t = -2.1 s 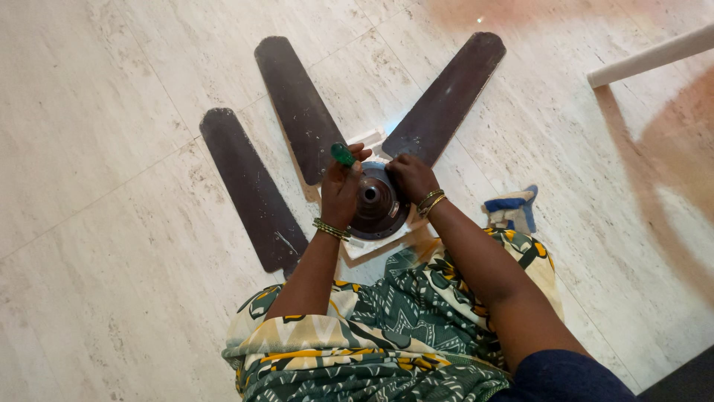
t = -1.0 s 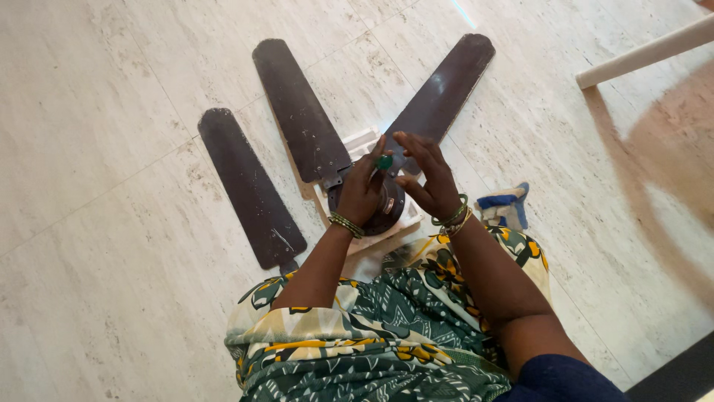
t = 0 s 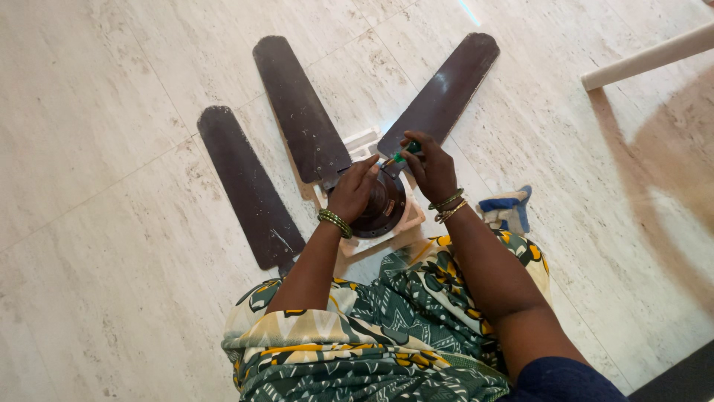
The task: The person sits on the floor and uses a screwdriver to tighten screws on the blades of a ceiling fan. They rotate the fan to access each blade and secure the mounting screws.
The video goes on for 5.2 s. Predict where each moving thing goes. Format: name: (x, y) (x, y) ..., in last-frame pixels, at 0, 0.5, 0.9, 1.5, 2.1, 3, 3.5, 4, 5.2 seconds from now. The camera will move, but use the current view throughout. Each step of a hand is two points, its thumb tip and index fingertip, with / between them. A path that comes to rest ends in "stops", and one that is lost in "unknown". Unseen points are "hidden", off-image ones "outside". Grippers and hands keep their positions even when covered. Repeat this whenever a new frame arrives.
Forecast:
left hand: (374, 168)/(376, 156) (375, 168)/(378, 156) (376, 168)/(378, 157) (376, 170)/(379, 157) (378, 170)/(381, 157) outside unknown
right hand: (403, 153)/(409, 132) (393, 156)/(407, 139) (388, 162)/(390, 136) (391, 156)/(385, 129) (391, 158)/(393, 137) (398, 157)/(406, 136) (395, 166)/(407, 145) (391, 157)/(415, 147) (407, 163)/(407, 136)

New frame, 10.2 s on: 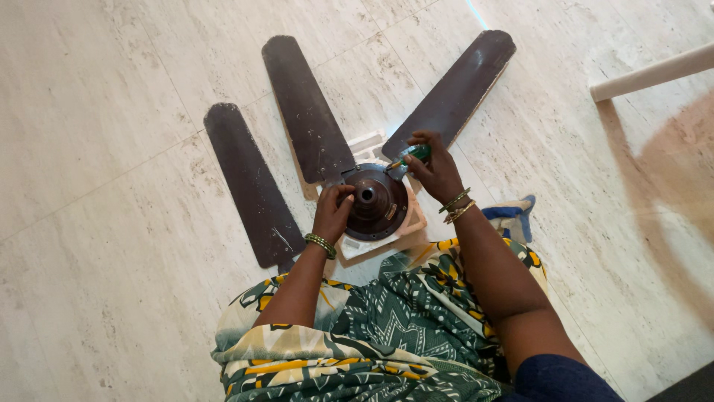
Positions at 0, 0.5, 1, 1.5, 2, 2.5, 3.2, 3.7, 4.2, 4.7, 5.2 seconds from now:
right hand: (407, 155)/(417, 135) (407, 164)/(407, 141) (392, 162)/(418, 148) (403, 171)/(400, 147) (392, 166)/(412, 153) (404, 174)/(397, 148) (393, 169)/(412, 151) (406, 166)/(401, 142) (395, 163)/(413, 144) (401, 175)/(397, 155) (394, 165)/(412, 151)

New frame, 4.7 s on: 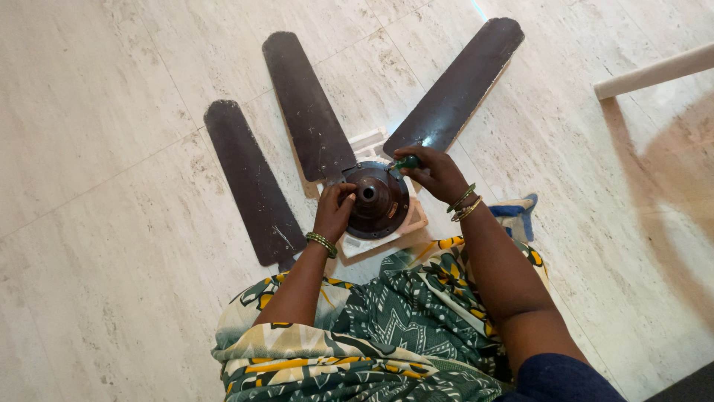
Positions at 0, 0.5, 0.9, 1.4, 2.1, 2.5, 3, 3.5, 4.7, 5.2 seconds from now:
green-handled screwdriver: (404, 163) (409, 158) (405, 165) (405, 159) (448, 177) (423, 206) (441, 201) (435, 188) (435, 189) (453, 192)
left hand: (352, 196)/(352, 188) (352, 197)/(352, 188) (352, 196)/(353, 188) (352, 196)/(353, 188) (343, 194)/(330, 179) (339, 200)/(318, 190) (342, 208)/(323, 202) stops
right hand: (403, 173)/(399, 153) (396, 163)/(414, 149) (409, 172)/(401, 149) (392, 169)/(405, 152) (436, 178)/(443, 171) (422, 212)/(421, 175) (432, 163)/(435, 158) (433, 160)/(433, 152) (433, 162)/(432, 151) (443, 157)/(443, 154)

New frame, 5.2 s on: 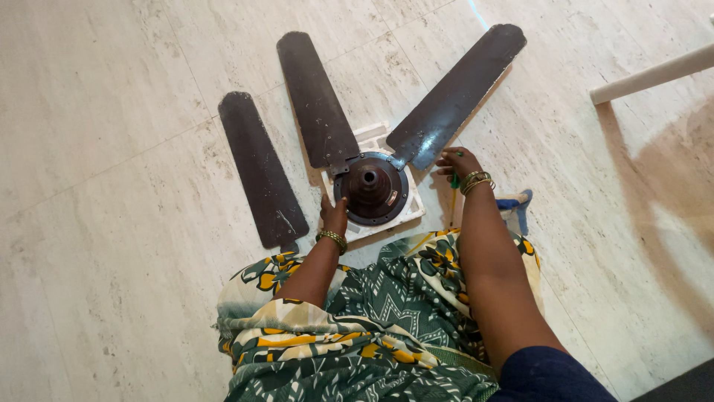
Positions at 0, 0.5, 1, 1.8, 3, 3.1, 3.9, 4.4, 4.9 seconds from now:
green-handled screwdriver: (454, 189) (437, 208) (454, 212) (459, 201) (463, 184) (462, 184) (462, 185) (429, 170) (439, 160)
brown fan motor with attached blade: (370, 188) (370, 188) (370, 183) (373, 169) (373, 146) (372, 146) (373, 145) (377, 144) (381, 144)
white foam packing base: (370, 191) (370, 191) (370, 188) (372, 174) (373, 151) (372, 151) (373, 150) (376, 149) (379, 147)
loose brown fan blade: (317, 100) (317, 100) (316, 97) (313, 88) (311, 67) stops
left hand: (344, 199)/(324, 195) (354, 210)/(332, 208) (343, 204)/(335, 208) (343, 193)/(340, 196) (334, 172)/(345, 168) (334, 170)/(346, 165) (339, 171)/(346, 171) (358, 177)/(346, 175) (364, 183)/(355, 178)
right hand: (445, 154)/(445, 152) (423, 220)/(422, 183) (415, 219)/(414, 177) (417, 200)/(415, 165) (417, 177)/(418, 148) (416, 177)/(418, 149) (417, 175)/(418, 147) (420, 173)/(427, 146) (426, 163)/(433, 140)

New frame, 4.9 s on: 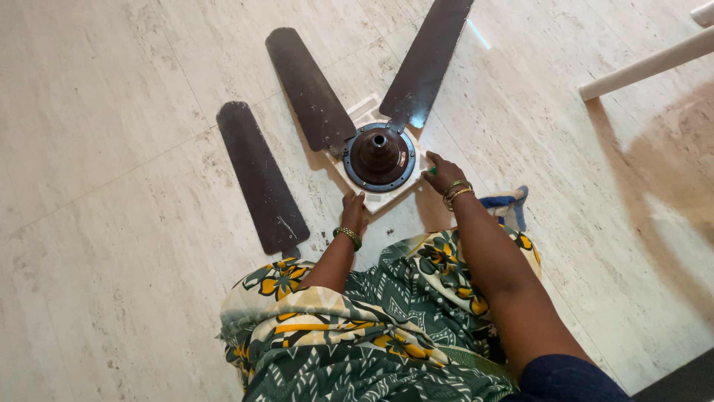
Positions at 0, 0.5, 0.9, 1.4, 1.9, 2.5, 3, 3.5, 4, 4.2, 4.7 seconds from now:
green-handled screwdriver: (435, 172) (437, 167) (433, 164) (434, 167) (436, 175) (462, 173) (458, 173) (452, 175) (451, 175) (451, 175) (460, 169)
loose brown fan blade: (310, 89) (308, 92) (308, 89) (312, 90) (316, 95) (317, 99) (317, 104) (312, 106) (290, 115) (284, 119) (284, 116)
left hand: (363, 195)/(354, 191) (352, 188)/(338, 172) (362, 193)/(335, 172) (362, 198)/(337, 174) (355, 197)/(340, 184) (314, 151)/(319, 150) (317, 145)/(321, 149) (313, 149)/(320, 152) (311, 156)/(318, 156) (312, 157)/(319, 157) (289, 180)/(268, 174)
right hand: (423, 175)/(429, 153) (424, 166)/(432, 153) (425, 165)/(426, 149) (426, 173)/(429, 158) (430, 181)/(431, 168) (447, 170)/(453, 157) (443, 172)/(447, 159) (437, 175)/(441, 163) (436, 175)/(439, 164) (436, 176)/(439, 164) (445, 169)/(448, 159)

